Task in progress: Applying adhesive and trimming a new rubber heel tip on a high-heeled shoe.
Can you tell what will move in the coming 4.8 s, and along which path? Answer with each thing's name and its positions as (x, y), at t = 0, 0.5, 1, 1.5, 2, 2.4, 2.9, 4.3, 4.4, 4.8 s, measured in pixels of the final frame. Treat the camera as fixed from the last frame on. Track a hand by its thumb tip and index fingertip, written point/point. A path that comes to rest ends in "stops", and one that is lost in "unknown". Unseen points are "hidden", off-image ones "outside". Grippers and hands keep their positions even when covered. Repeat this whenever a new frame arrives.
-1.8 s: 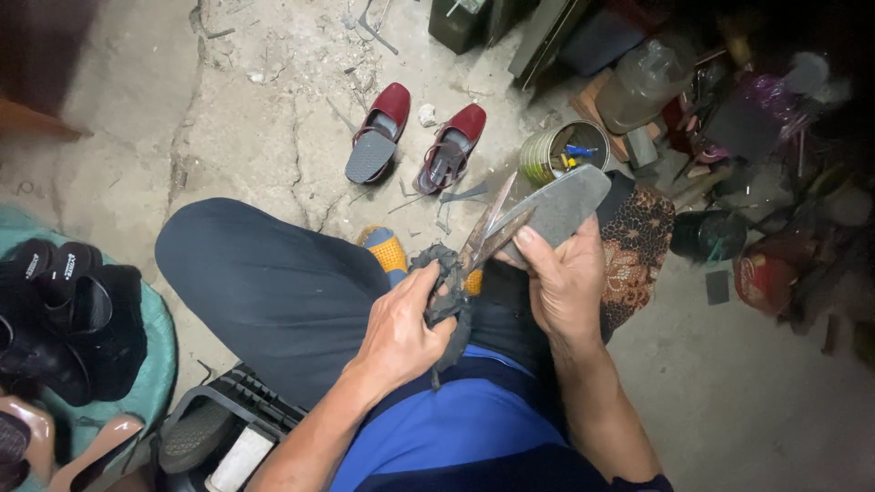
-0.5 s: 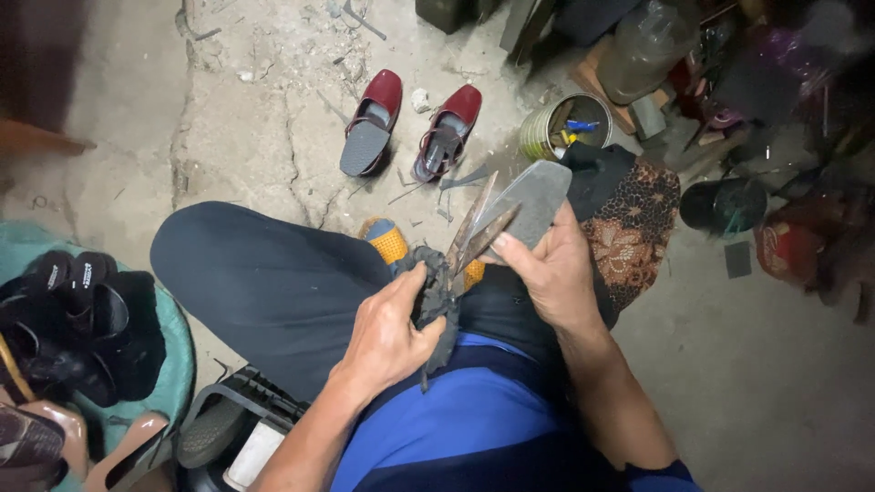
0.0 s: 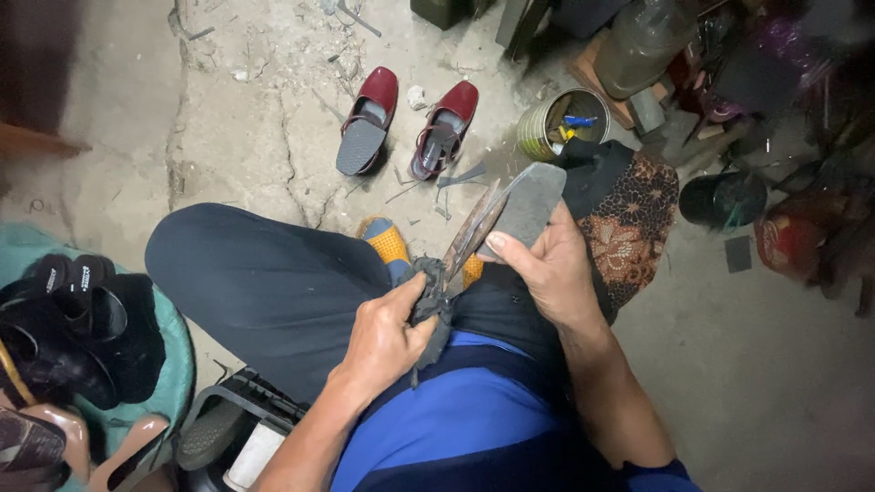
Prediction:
large scissors with cloth-wrapped handles: (450, 264) (453, 261) (459, 258) (458, 264) (458, 267) (462, 262) (456, 269) (485, 186) (505, 166) (568, 123)
grey rubber sole piece: (524, 212) (521, 219) (515, 226) (516, 231) (505, 247) (501, 253) (496, 255) (660, 219) (657, 214) (664, 210)
left hand: (432, 315)/(423, 270) (437, 320)/(424, 270) (441, 316)/(426, 265) (440, 316)/(431, 271) (443, 317)/(432, 271) (446, 313)/(434, 264) (440, 313)/(433, 270) (481, 223)/(461, 202) (496, 204)/(480, 183) (548, 164)/(551, 137)
right hand: (492, 227)/(514, 201) (504, 221)/(512, 208) (500, 228)/(505, 214) (519, 219)/(519, 208) (511, 232)/(510, 228) (501, 236)/(498, 233) (501, 237)/(497, 234) (689, 200)/(694, 196) (680, 197)/(691, 200) (686, 188)/(679, 197)

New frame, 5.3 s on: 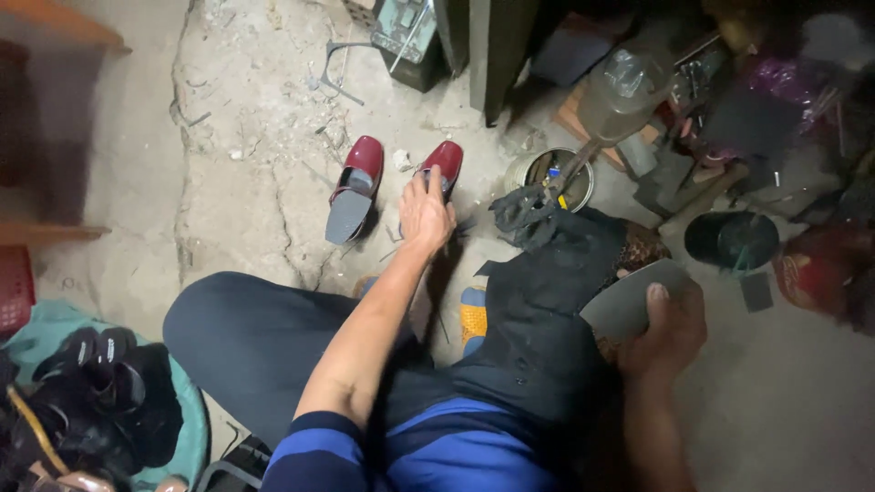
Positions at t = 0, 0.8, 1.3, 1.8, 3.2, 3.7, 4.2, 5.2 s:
grey rubber sole piece: (632, 302) (625, 299) (523, 312) (453, 358) outside outside outside outside
red high-heeled shoe: (437, 172) (438, 187) (459, 332) (434, 367) outside outside outside outside
left hand: (451, 208)/(435, 168) (436, 204)/(408, 174) (442, 394)/(443, 315) (414, 420)/(424, 347) outside/(399, 435) outside/(398, 473) outside/(398, 457) outside/(387, 479)
right hand: (669, 278)/(659, 282) (644, 284)/(636, 272) (535, 307)/(532, 272) (439, 409)/(466, 344) outside outside outside outside

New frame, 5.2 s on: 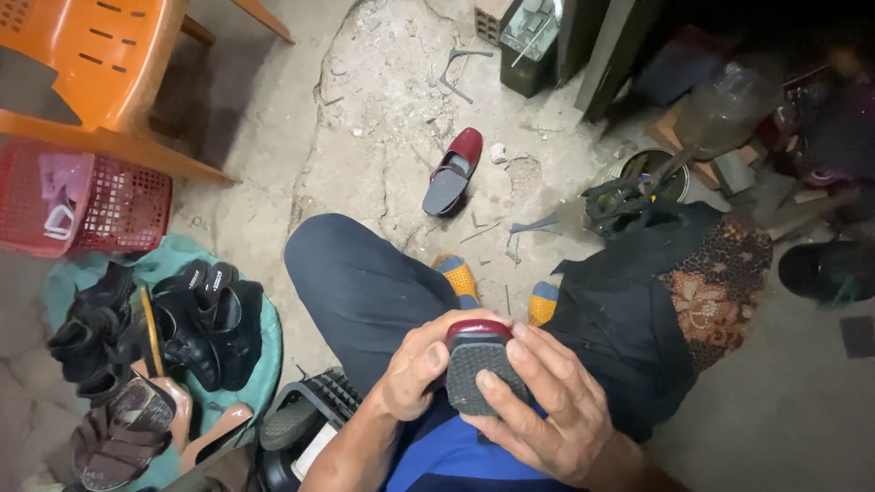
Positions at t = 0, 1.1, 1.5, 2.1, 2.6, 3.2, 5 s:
grey rubber sole piece: (484, 377) (515, 288) (511, 306) (506, 389) (517, 367) (513, 285) (406, 243)
red high-heeled shoe: (474, 362) (488, 331) (487, 340) (494, 366) (502, 366) (496, 328) (434, 273)
left hand: (446, 346)/(499, 321) (485, 262)/(516, 245) (479, 289)/(518, 267) (470, 381)/(521, 331) (480, 350)/(525, 312) (520, 293)/(522, 259) (403, 259)/(419, 216)
right hand: (463, 406)/(483, 377) (507, 344)/(516, 271) (502, 367)/(520, 293) (492, 424)/(512, 390) (499, 406)/(525, 360) (503, 344)/(513, 267) (497, 328)/(491, 294)

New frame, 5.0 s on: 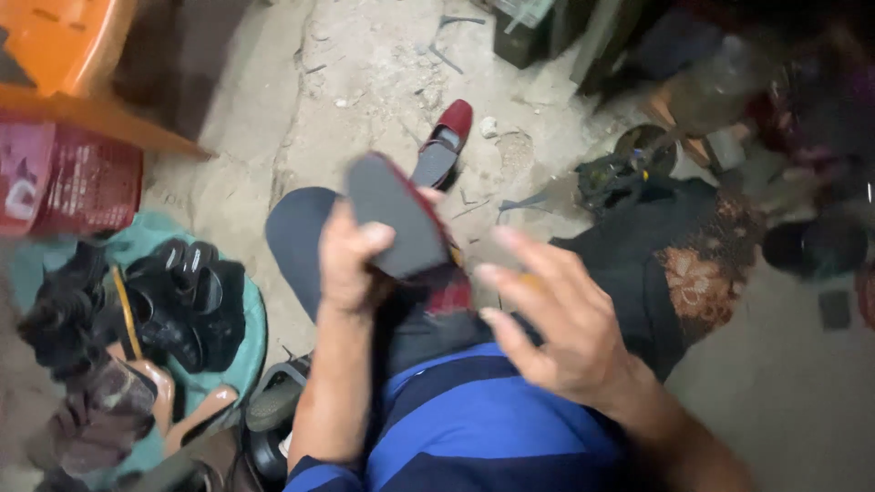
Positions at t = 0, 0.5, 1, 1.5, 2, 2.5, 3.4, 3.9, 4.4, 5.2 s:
grey rubber sole piece: (395, 219) (262, 185) (281, 202) (388, 245) (438, 270) (483, 297) (520, 278) (515, 282) (525, 340) (524, 327)
red high-heeled shoe: (425, 250) (317, 206) (333, 228) (425, 276) (460, 295) (464, 305) (488, 317) (482, 319) (489, 346) (489, 342)
left hand: (393, 235)/(408, 190) (262, 198)/(269, 158) (280, 214)/(288, 172) (382, 259)/(413, 215) (435, 290)/(449, 232) (479, 321)/(492, 256) (500, 267)/(528, 239) (487, 267)/(517, 230) (491, 345)/(524, 275) (488, 326)/(514, 265)

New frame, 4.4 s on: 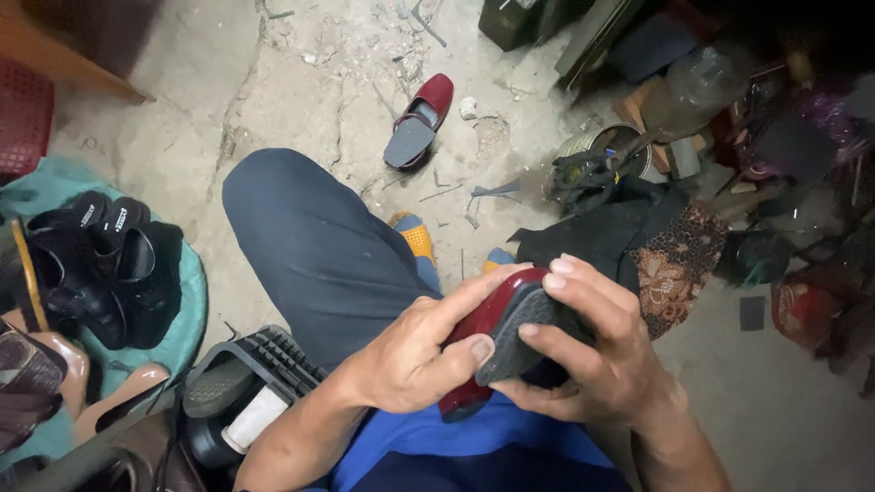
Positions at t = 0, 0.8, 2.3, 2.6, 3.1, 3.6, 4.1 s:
grey rubber sole piece: (521, 333) (517, 319) (489, 288) (401, 241) (408, 247) (423, 224) (455, 217)
red high-heeled shoe: (483, 338) (480, 333) (468, 313) (441, 280) (446, 274) (452, 266) (469, 273)
left hand: (491, 338)/(524, 266) (484, 317)/(509, 255) (490, 300)/(488, 230) (393, 245)/(419, 194) (405, 259)/(416, 202) (414, 226)/(431, 184) (452, 210)/(457, 191)
right hand: (493, 371)/(531, 328) (492, 366)/(524, 310) (478, 345)/(478, 277) (469, 330)/(500, 266) (467, 315)/(468, 272) (493, 308)/(484, 274) (512, 254)/(507, 237)

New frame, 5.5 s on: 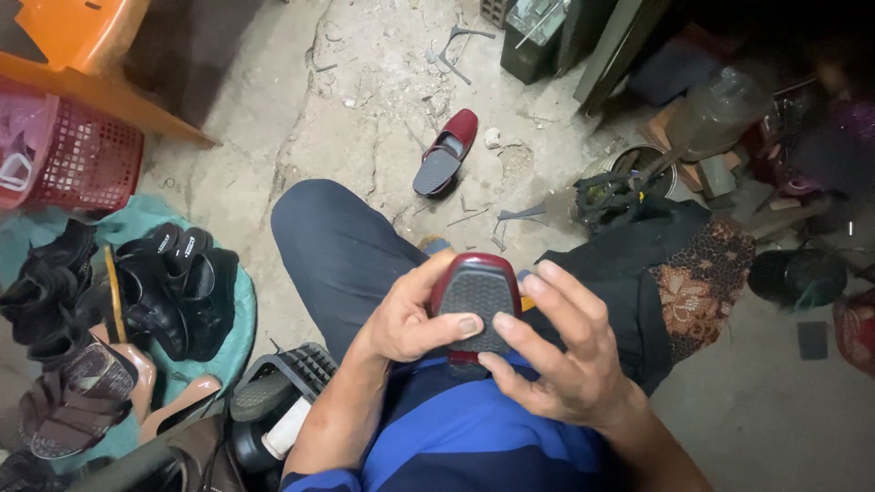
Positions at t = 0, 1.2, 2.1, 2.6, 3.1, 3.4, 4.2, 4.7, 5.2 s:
grey rubber sole piece: (479, 309) (509, 260) (523, 281) (540, 345) (537, 340) (541, 333) (518, 263) (471, 258) (415, 255)
red high-heeled shoe: (472, 316) (492, 306) (497, 314) (509, 343) (510, 342) (507, 340) (494, 304) (490, 294) (448, 288)
left hand: (478, 322)/(487, 273) (507, 242)/(517, 245) (492, 305)/(523, 248) (505, 341)/(545, 300) (508, 328)/(552, 300) (512, 322)/(553, 289) (499, 240)/(524, 228) (466, 267)/(476, 218) (409, 267)/(438, 225)
right hand: (484, 352)/(502, 320) (513, 307)/(504, 235) (521, 339)/(524, 261) (517, 386)/(541, 350) (518, 381)/(549, 335) (519, 381)/(550, 325) (513, 312)/(515, 233) (479, 320)/(506, 230) (460, 337)/(474, 293)

